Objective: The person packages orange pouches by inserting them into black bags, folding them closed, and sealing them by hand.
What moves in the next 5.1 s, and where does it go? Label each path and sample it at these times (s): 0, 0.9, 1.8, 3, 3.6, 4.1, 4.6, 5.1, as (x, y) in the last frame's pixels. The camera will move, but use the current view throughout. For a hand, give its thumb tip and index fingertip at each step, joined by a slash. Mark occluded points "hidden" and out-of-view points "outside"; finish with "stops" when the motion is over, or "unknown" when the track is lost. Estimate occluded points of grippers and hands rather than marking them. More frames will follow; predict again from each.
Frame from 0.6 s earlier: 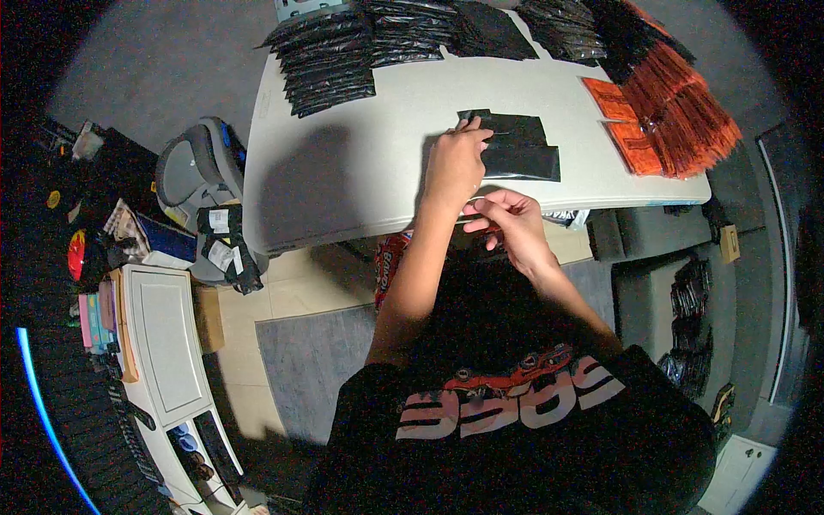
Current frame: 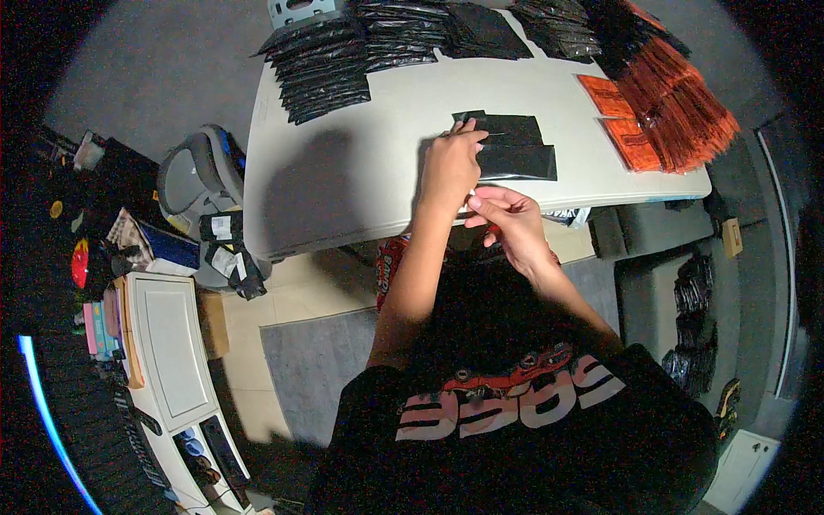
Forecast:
black plastic bag: (503, 147) (507, 148) (511, 149) (506, 145) (508, 146) (509, 128) (494, 152) (497, 157)
small piece of clear tape: (470, 196) (502, 133) (498, 135) hidden hidden hidden hidden hidden
left hand: (474, 144)/(484, 132) (473, 146)/(484, 134) (472, 144)/(484, 131) (495, 154)/(495, 136) (466, 141)/(466, 120) (450, 128)/(439, 94) (522, 143)/(501, 113) (509, 124)/(477, 101)
right hand: (473, 198)/(470, 193) (510, 140)/(511, 138) (507, 139)/(514, 135) (518, 160)/(508, 139) (514, 185)/(511, 154) (528, 77)/(533, 88) (469, 173)/(473, 126) (471, 206)/(481, 155)

